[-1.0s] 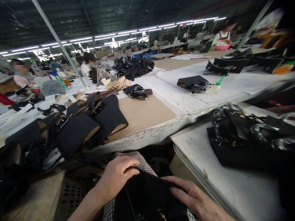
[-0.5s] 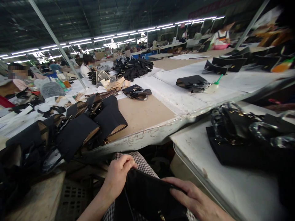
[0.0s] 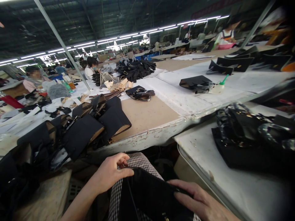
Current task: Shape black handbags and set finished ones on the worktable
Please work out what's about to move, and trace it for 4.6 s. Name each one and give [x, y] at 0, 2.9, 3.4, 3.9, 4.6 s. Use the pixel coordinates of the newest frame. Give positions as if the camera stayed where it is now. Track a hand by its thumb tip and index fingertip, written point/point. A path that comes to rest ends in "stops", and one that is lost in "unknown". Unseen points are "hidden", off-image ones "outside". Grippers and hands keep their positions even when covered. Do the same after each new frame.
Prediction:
black handbag with wrapped handles: [113, 118] [107, 114] [107, 91] [109, 95] [106, 112]
black handbag with gold clasp: [81, 135] [81, 135] [98, 136] [103, 128] [89, 129]
left hand: [132, 167]/[130, 163] [106, 108]/[105, 107] [85, 80]/[80, 79] [88, 68]/[84, 68] [96, 80]/[96, 71]

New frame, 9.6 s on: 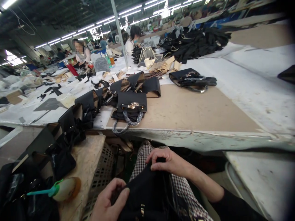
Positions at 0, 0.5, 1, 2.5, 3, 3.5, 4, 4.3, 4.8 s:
black handbag with wrapped handles: [147, 196] [146, 200] [145, 203] [157, 199] outside outside outside outside outside
right hand: [150, 169]/[155, 171] [146, 170]/[151, 171] [146, 170]/[152, 172] outside/[187, 186] outside/[219, 208] outside/[216, 219] outside outside outside

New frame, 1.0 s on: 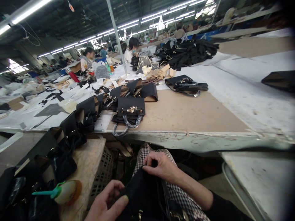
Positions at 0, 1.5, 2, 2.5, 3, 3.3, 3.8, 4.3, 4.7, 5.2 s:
black handbag with wrapped handles: [144, 198] [156, 195] outside [189, 220] outside outside outside outside outside outside
left hand: [125, 194]/[125, 189] [161, 176]/[159, 167] [161, 206]/[162, 193] [173, 192]/[166, 193] [172, 201]/[165, 198] [171, 200]/[165, 198] [173, 190]/[173, 176] [177, 184]/[175, 186] [176, 193]/[174, 196] [176, 178]/[168, 181]
right hand: [145, 168]/[151, 169] [181, 214]/[182, 182] outside/[210, 198] [219, 218]/[208, 209] outside outside [231, 219]/[217, 216] [232, 219]/[215, 208] [231, 212]/[211, 198] [234, 215]/[214, 201]

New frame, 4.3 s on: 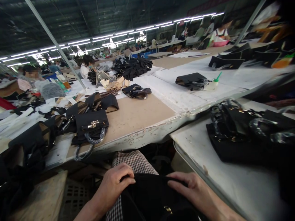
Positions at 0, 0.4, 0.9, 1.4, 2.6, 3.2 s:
black handbag with wrapped handles: [154, 198] [155, 198] [155, 196] [158, 198] [159, 202] [151, 198]
left hand: [134, 178]/[133, 181] [135, 186]/[133, 190] [136, 173]/[129, 179] [138, 173]/[137, 172] [139, 177]/[139, 179] [129, 189]/[128, 179]
right hand: [167, 181]/[161, 180] [166, 176]/[159, 174] [168, 177]/[161, 175] [171, 181]/[168, 187] [180, 190]/[169, 191] [141, 185]/[137, 184]

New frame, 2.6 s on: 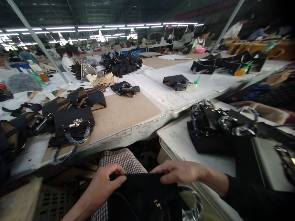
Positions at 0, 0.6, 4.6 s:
black handbag with wrapped handles: [144, 198] [136, 195] [97, 210]
left hand: [125, 176]/[125, 177] [114, 189]/[114, 179] [70, 220]/[78, 217]
right hand: [163, 183]/[153, 185] [126, 183]/[123, 183] [101, 177]/[108, 176]

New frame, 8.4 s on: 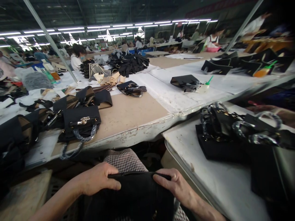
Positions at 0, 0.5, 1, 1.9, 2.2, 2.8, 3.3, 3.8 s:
black handbag with wrapped handles: [134, 196] [132, 197] [129, 199] [131, 203] [135, 202] [129, 199] [131, 204] [133, 205]
left hand: [121, 187]/[109, 184] [122, 187]/[113, 185] [120, 189]/[119, 186] [122, 188]/[111, 187] [125, 187]/[114, 185] [115, 188]/[113, 188] [112, 180]/[112, 189] [117, 183]/[119, 180]
right hand: [155, 175]/[159, 188] [136, 178]/[137, 179] [133, 178]/[132, 182] [133, 179]/[141, 185] [159, 179]/[162, 188] [126, 180]/[121, 177] [120, 181]/[127, 186] [126, 179]/[127, 182]

